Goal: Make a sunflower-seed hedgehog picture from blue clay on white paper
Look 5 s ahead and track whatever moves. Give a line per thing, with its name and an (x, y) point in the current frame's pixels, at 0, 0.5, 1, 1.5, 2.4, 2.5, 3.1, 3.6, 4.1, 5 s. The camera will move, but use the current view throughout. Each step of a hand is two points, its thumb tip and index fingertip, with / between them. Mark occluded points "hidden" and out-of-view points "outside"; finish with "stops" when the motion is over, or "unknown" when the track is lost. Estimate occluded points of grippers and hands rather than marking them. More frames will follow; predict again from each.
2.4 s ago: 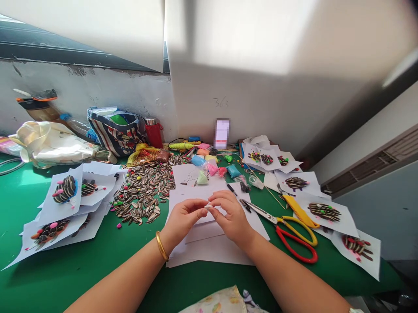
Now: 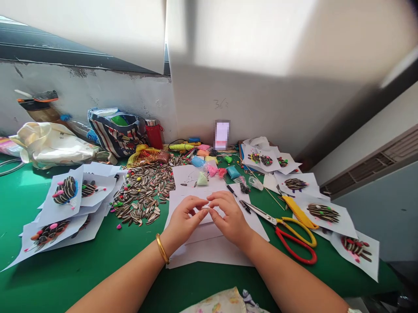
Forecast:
left hand: (208, 209)/(209, 206) (205, 205)/(205, 208) (208, 209)/(204, 200) (206, 206)/(205, 210) (208, 211)/(209, 215) (208, 212)/(208, 217) (207, 207)/(205, 212) (207, 207)/(205, 217) (208, 210)/(207, 216) (208, 209)/(205, 210)
right hand: (211, 209)/(209, 210) (208, 213)/(205, 203) (211, 209)/(208, 206) (210, 210)/(207, 201) (206, 216)/(204, 209) (206, 216)/(203, 210) (208, 214)/(207, 207) (207, 218)/(203, 207) (206, 217)/(204, 210) (210, 209)/(208, 208)

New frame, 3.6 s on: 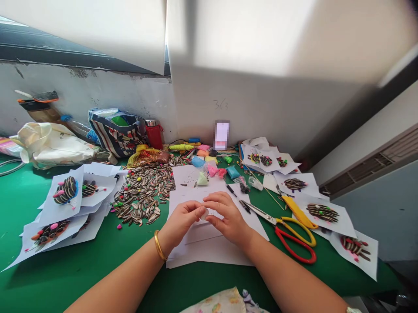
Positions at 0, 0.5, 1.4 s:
right hand: (207, 217)/(203, 206) (206, 217)/(204, 209) (210, 209)/(208, 208)

